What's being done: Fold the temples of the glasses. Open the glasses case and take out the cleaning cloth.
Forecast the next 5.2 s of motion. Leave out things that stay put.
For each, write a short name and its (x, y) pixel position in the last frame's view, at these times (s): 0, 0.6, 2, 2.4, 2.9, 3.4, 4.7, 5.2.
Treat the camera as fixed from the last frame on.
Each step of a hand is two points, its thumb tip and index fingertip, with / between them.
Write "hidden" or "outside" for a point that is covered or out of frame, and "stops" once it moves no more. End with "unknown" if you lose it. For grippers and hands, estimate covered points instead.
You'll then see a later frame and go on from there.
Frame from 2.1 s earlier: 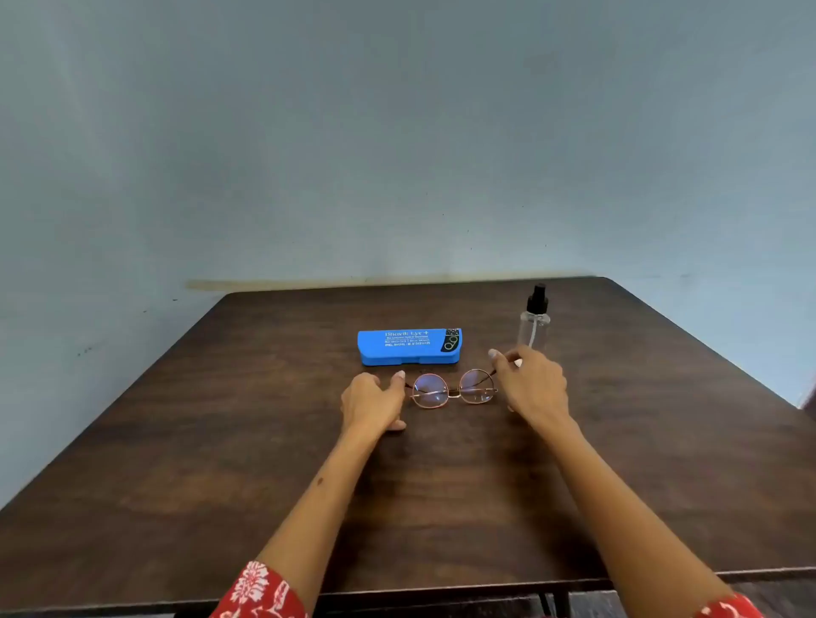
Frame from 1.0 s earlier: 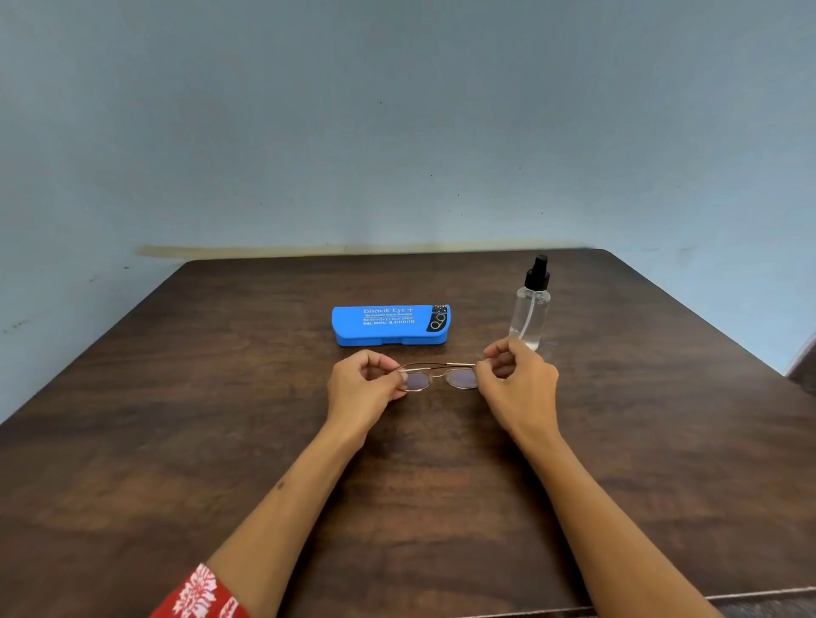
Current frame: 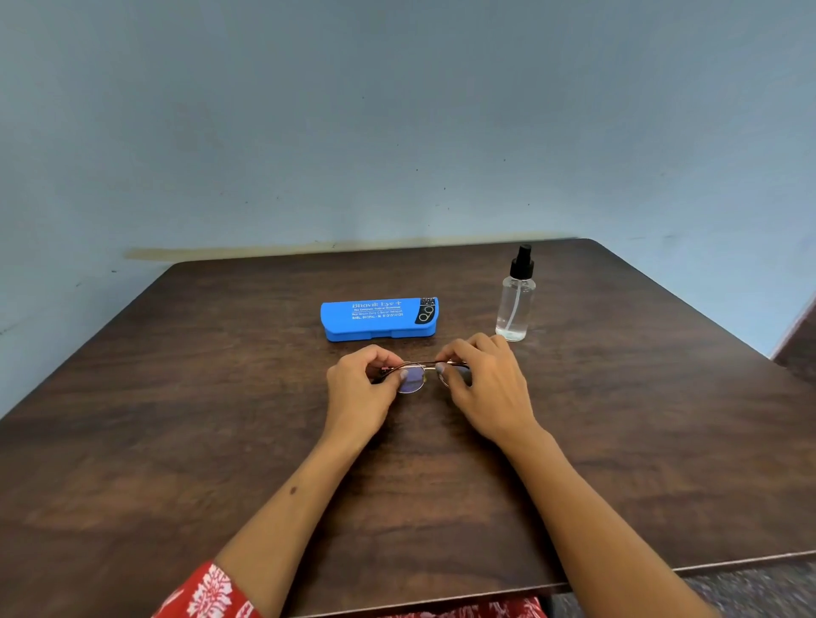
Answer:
metal-framed eyeglasses: (431, 371) (436, 371) (467, 377) (466, 378) stops
blue glasses case: (380, 319) (380, 319) (380, 319) (380, 319) (380, 319) (380, 319) (358, 329) (356, 322)
left hand: (407, 368)/(408, 363) (412, 369)/(414, 367) (420, 367)/(418, 365) (424, 374)/(423, 364) (344, 354)/(308, 309) (356, 348)/(303, 302) (343, 354)/(306, 303) (345, 358)/(320, 308)
right hand: (443, 365)/(441, 359) (497, 332)/(492, 332) (527, 333)/(523, 333) (521, 344)/(526, 332) (507, 299)/(562, 242) (368, 326)/(372, 277) (338, 340)/(347, 309) (347, 294)/(348, 286)

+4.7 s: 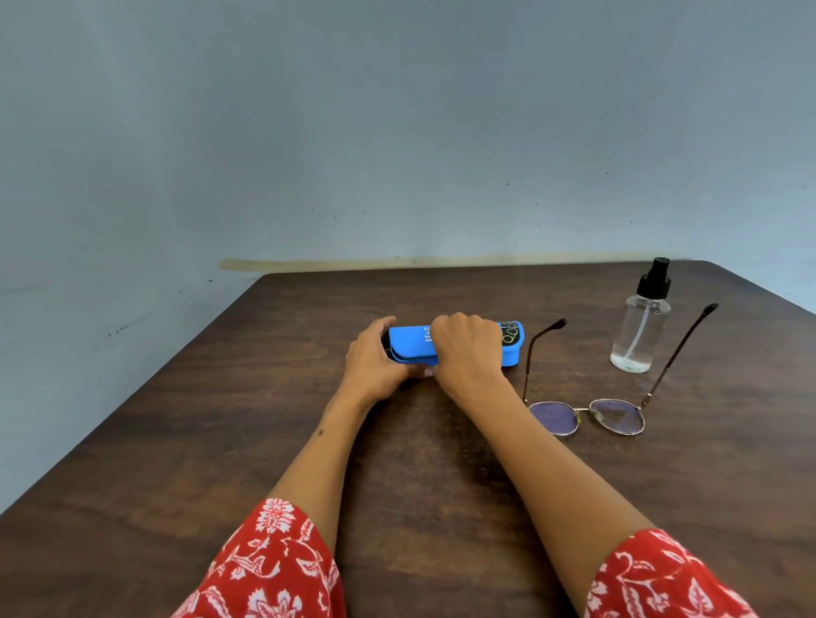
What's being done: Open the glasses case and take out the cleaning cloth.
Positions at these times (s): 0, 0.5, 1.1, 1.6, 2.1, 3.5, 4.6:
yellow cleaning cloth: hidden (426, 349) (426, 349) (426, 349) (438, 346) (464, 335) outside
left hand: (434, 372)/(395, 316) (438, 377)/(410, 322) (435, 372)/(399, 318) (437, 371)/(409, 321) (434, 366)/(397, 312) (393, 336)/(362, 290) (532, 486)/(549, 462)
right hand: (431, 356)/(440, 324) (441, 307)/(442, 299) (456, 295)/(477, 272) (482, 335)/(484, 329) (485, 336)/(489, 327) (439, 278)/(464, 244) (549, 417)/(547, 492)

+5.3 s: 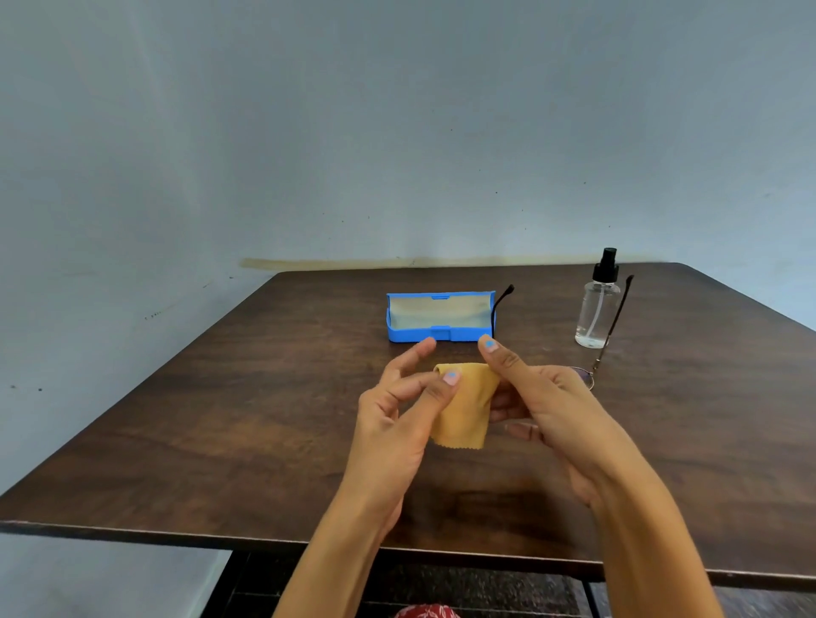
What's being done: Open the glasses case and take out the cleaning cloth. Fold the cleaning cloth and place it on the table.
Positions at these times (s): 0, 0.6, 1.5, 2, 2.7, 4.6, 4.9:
yellow cleaning cloth: (464, 405) (469, 398) (461, 394) (474, 402) (468, 435) stops
clear spray bottle with black nozzle: (599, 302) (599, 302) (599, 302) (599, 302) (599, 302) (697, 313) (681, 351)
left hand: (456, 380)/(473, 375) (453, 377)/(463, 362) (456, 397)/(449, 360) (441, 386)/(441, 373) (455, 425)/(460, 407) (752, 308)/(677, 309) (698, 340)/(669, 356)
right hand: (486, 339)/(460, 395) (466, 363)/(460, 360) (471, 405)/(453, 379) (488, 399)/(479, 400) (483, 431)/(460, 422) (684, 320)/(688, 321) (643, 366)/(672, 352)

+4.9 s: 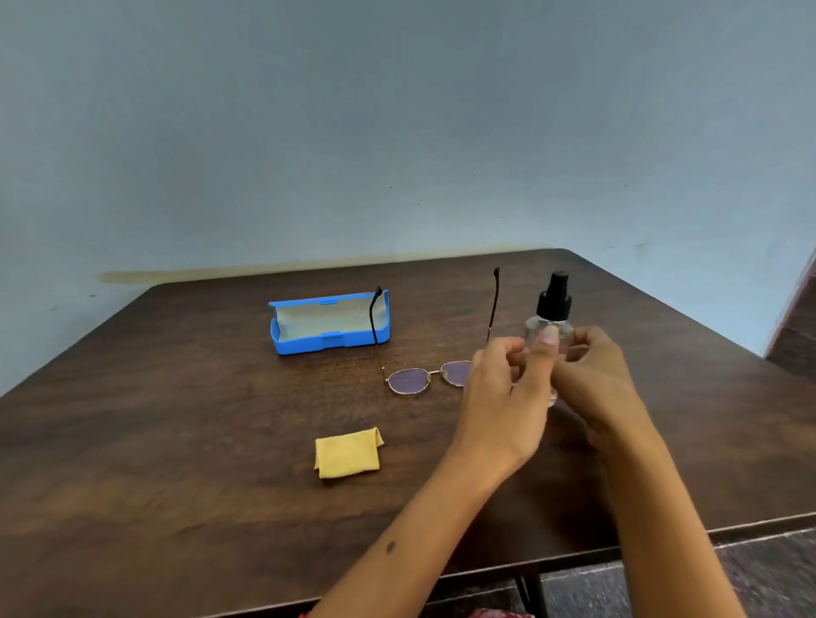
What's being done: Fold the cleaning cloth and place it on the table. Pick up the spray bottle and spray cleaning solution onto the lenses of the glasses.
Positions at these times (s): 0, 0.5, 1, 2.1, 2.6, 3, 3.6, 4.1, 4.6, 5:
metal-framed eyeglasses: (435, 372) (435, 372) (430, 373) (373, 306) (366, 300) (365, 303) (343, 295) (346, 301) stops
clear spray bottle with black nozzle: (548, 342) (494, 357) (437, 320) (367, 328) (376, 335) (377, 339) (404, 319) (456, 297) (461, 286) (452, 293)
left hand: (556, 331)/(540, 346) (386, 382)/(362, 357) (399, 369)/(399, 364) (332, 315)/(329, 302) (322, 305)/(319, 291) (324, 304)/(320, 293) (303, 299)/(298, 283) (305, 304)/(302, 290) stops
right hand: (522, 357)/(547, 340) (493, 380)/(461, 347) (418, 304)/(401, 297) (364, 345)/(342, 273) (373, 346)/(348, 286) (373, 345)/(349, 289) (404, 334)/(383, 261) (439, 298)/(474, 249) (445, 281)/(469, 260) (450, 279)/(497, 249)

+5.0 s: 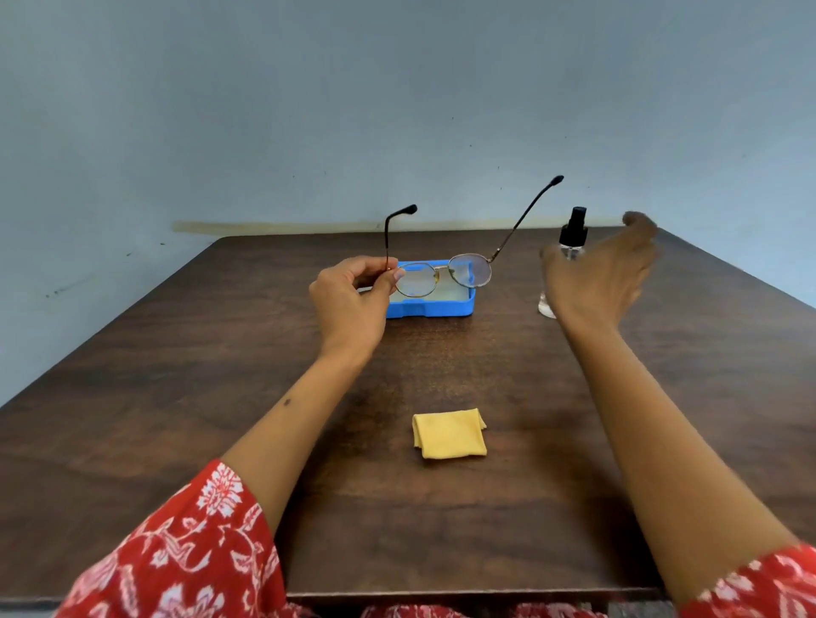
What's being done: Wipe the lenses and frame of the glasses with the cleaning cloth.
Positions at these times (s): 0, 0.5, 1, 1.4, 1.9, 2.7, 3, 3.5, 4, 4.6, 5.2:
yellow cleaning cloth: (450, 433) (449, 438) (442, 247) (410, 285) (414, 295) (404, 298) (400, 298) (403, 295) (402, 298) (397, 300) (410, 284)
left hand: (399, 267)/(396, 257) (399, 267)/(393, 256) (400, 275)/(397, 266) (396, 276)/(396, 268) (397, 282)/(399, 271) (388, 285)/(391, 281) (387, 286)/(390, 280) (389, 283)/(392, 278) (385, 282)/(389, 277) (388, 283)/(390, 277) (385, 279)/(388, 271)
right hand: (561, 250)/(620, 218) (435, 447)/(445, 395) (439, 249)/(435, 233) (422, 295)/(408, 291) (412, 318)/(409, 295) (417, 314)/(407, 298) (414, 316)/(403, 299) (417, 315)/(407, 298) (416, 315)/(405, 300) (410, 322)/(397, 303) (422, 306)/(412, 288)

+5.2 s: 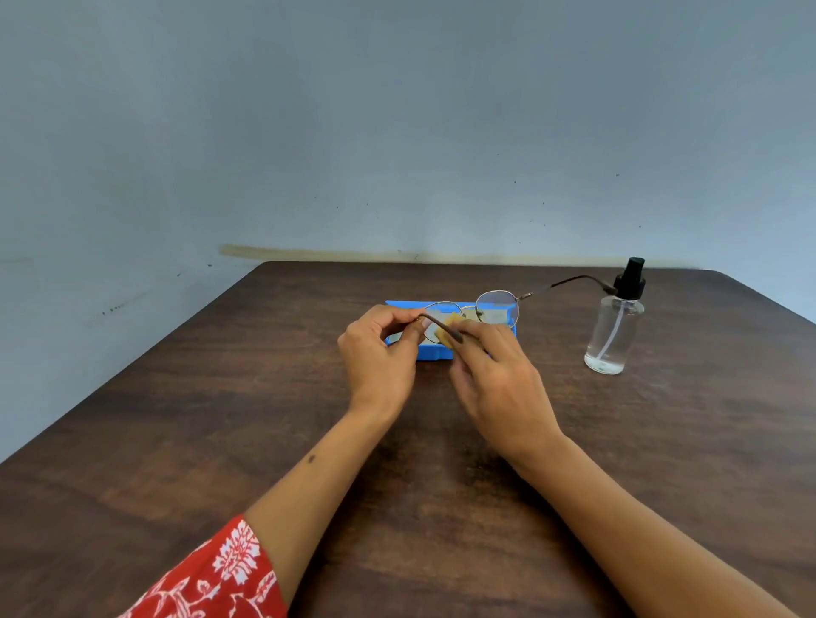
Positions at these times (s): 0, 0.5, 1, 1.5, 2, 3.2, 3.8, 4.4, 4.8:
metal-framed eyeglasses: (471, 310) (475, 315) (471, 315) (471, 315) (472, 313) (479, 316) (486, 314) stops
yellow cleaning cloth: (447, 330) (439, 338) (431, 341) (442, 336) (448, 325) (437, 333) (459, 311) (444, 325) (457, 311)
left hand: (422, 321)/(426, 315) (425, 323)/(431, 315) (424, 318)/(426, 309) (423, 320)/(429, 312) (423, 319)/(429, 311) (431, 316)/(436, 309) stops
right hand: (459, 354)/(450, 333) (451, 364)/(440, 339) (445, 364)/(432, 341) (455, 357)/(443, 337) (459, 352)/(448, 329) (453, 364)/(438, 334) (474, 355)/(466, 321) (463, 352)/(450, 325) (469, 346)/(454, 318)

